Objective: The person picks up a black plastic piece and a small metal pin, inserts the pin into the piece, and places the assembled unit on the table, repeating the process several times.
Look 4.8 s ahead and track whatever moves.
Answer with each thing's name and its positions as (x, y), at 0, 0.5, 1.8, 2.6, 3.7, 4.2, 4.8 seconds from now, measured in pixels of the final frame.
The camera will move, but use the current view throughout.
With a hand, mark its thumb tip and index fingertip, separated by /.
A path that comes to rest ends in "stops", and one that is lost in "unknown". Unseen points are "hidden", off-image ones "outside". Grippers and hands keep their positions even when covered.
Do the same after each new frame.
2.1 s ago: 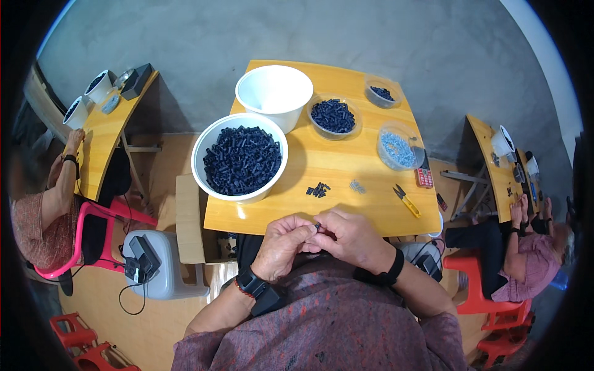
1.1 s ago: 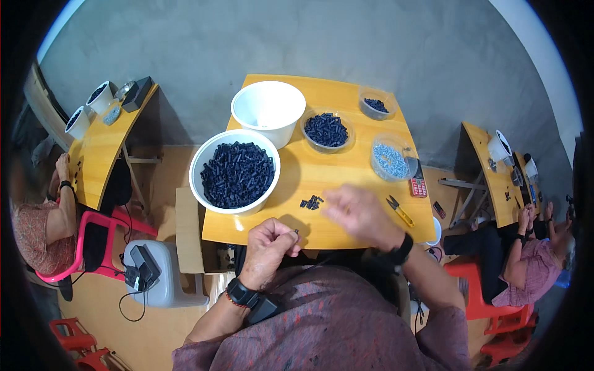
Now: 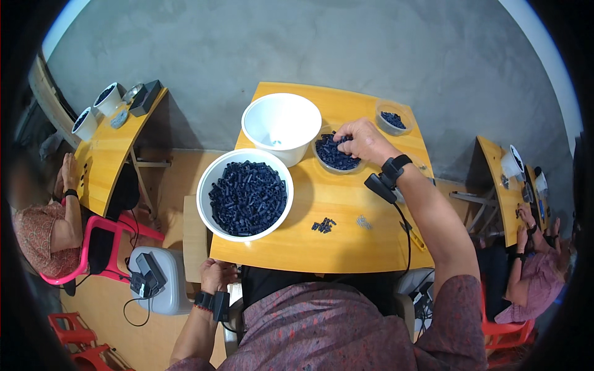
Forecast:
handful of black plastic pieces: hidden (348, 143) (307, 220) (318, 213) stops
left hand: (225, 257)/(226, 258) (215, 259)/(215, 260) (322, 251)/(294, 209) (321, 252)/(305, 211) stops
right hand: (342, 149)/(338, 141) (343, 150)/(340, 149) (310, 223)/(305, 220) (334, 207)/(321, 202) (375, 193)/(372, 190) (337, 213)/(326, 205) (345, 187)/(339, 172)

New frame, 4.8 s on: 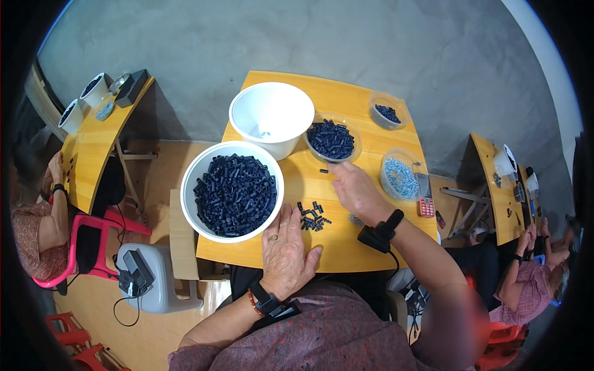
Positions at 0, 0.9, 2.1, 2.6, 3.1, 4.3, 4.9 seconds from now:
black plastic piece: hidden hidden (328, 218) (327, 250) (312, 243) stops
left hand: (315, 250)/(295, 209) (314, 249)/(294, 211) (306, 242)/(299, 217) (324, 255)/(322, 248) (314, 248)/(311, 243) (304, 247)/(305, 243) (307, 249)/(308, 244)
right hand: (337, 182)/(331, 166) (324, 194)/(315, 185) (333, 218)/(327, 210) (335, 253)/(331, 244) (381, 233)/(379, 230) (359, 236)/(362, 232) (349, 242)/(348, 239)

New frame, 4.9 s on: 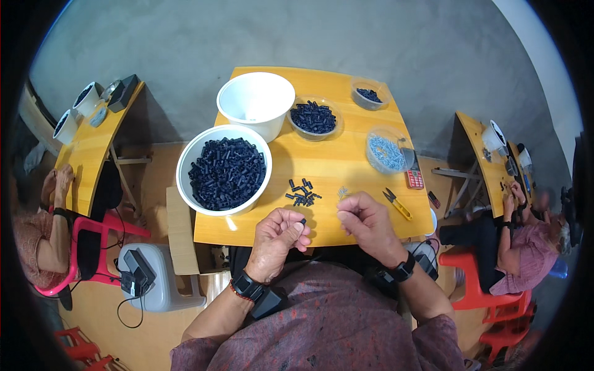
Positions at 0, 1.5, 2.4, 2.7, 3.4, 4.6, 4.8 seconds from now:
black plastic piece: (303, 222) (308, 225) (311, 230) (311, 229) (310, 228) (308, 226) (299, 219)
small metal pin: (338, 212) (311, 221) (313, 229) (314, 227) (312, 227) hidden hidden
left hand: (300, 224)/(301, 220) (303, 228)/(301, 223) (309, 234)/(304, 231) (309, 232)/(303, 231) (307, 230)/(302, 230) (305, 228)/(299, 228) (297, 221)/(296, 216)
right hand: (340, 214)/(339, 212) (317, 220)/(314, 218) (317, 229)/(316, 226) (319, 226)/(316, 225) (317, 231)/(316, 228) (315, 226)/(313, 224) (330, 195)/(328, 192)

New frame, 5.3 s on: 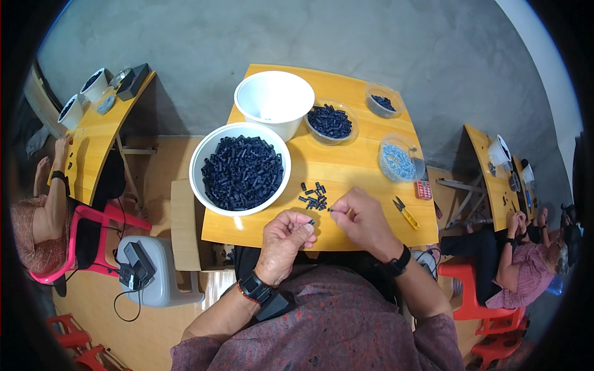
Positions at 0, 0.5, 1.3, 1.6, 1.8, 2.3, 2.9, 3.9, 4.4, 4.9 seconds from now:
black plastic piece: (312, 223) (315, 225) (317, 225) (317, 224) (317, 226) (318, 228) (320, 229) (321, 231) (323, 238) (323, 236)
small black plastic plug: (329, 211) (318, 227) (321, 221) (321, 220) (321, 221) (321, 224) (324, 225) (324, 234) hidden hidden
left hand: (309, 226)/(308, 222) (311, 227)/(311, 221) (314, 227)/(314, 222) (314, 228)/(314, 222) (315, 229)/(317, 226) (317, 231)/(317, 230) (318, 232)/(320, 228) (315, 234)/(319, 229) (317, 237)/(322, 240) (318, 238)/(320, 241)
right hand: (336, 213)/(338, 212) (318, 234)/(323, 228) (328, 221)/(325, 215) (327, 220)/(325, 216) (328, 222)/(325, 218) (326, 226)/(323, 223) (331, 226)/(325, 223) (318, 245)/(323, 225) (321, 250)/(324, 232) (320, 251)/(320, 233)

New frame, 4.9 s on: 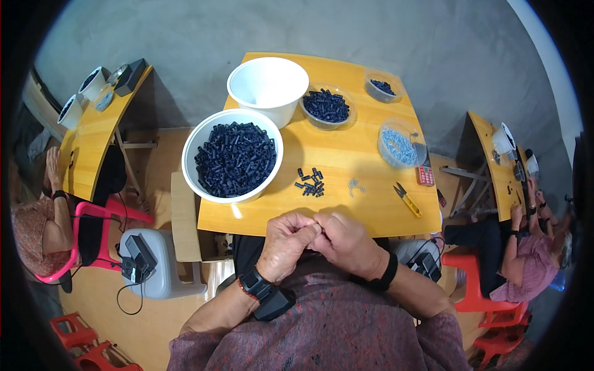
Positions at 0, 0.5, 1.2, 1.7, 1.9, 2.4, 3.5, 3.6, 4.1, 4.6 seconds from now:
black plastic piece: (320, 224) (320, 222) (308, 223) (300, 224) (238, 230) hidden hidden hidden hidden hidden
black plastic piece: hidden hidden hidden hidden hidden (315, 191) (313, 227) (316, 218) stops
left hand: (315, 227)/(317, 229) (314, 222)/(318, 223) (316, 225)/(318, 230) (301, 229)/(295, 227) (239, 233)/(234, 235) (206, 237)/(199, 230) (314, 227)/(313, 225) (318, 221)/(316, 218) (314, 220)/(310, 214) (316, 222)/(315, 219)
right hand: (317, 240)/(317, 221) (319, 234)/(320, 213) (315, 243)/(324, 232) (307, 186)/(307, 180) (301, 187)/(305, 186) (319, 190)/(316, 191) (349, 222)/(349, 219) (364, 198)/(365, 196) (357, 197)/(358, 196) (349, 208)/(348, 205)

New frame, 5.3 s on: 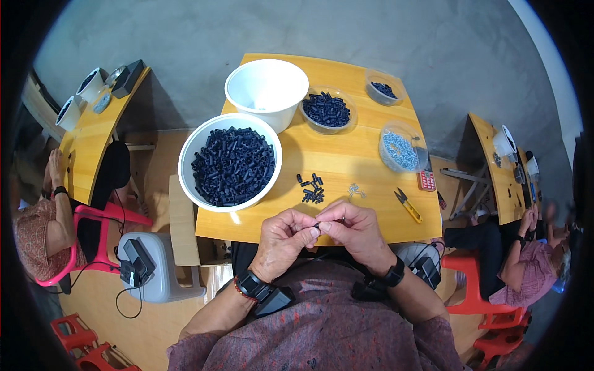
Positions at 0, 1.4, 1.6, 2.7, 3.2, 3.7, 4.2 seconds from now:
black plastic piece: (316, 225) (298, 214) (299, 214) (303, 215) (308, 219) stops
left hand: (317, 230)/(314, 225) (300, 217)/(295, 216) (300, 217)/(295, 216) (303, 219)/(299, 216) (309, 222)/(306, 220) stops
right hand: (324, 226)/(320, 221) (351, 200)/(349, 195) (325, 207)/(322, 202) (327, 216)/(324, 211) (324, 217)/(322, 212) (318, 217)/(315, 214) (322, 218)/(315, 217)

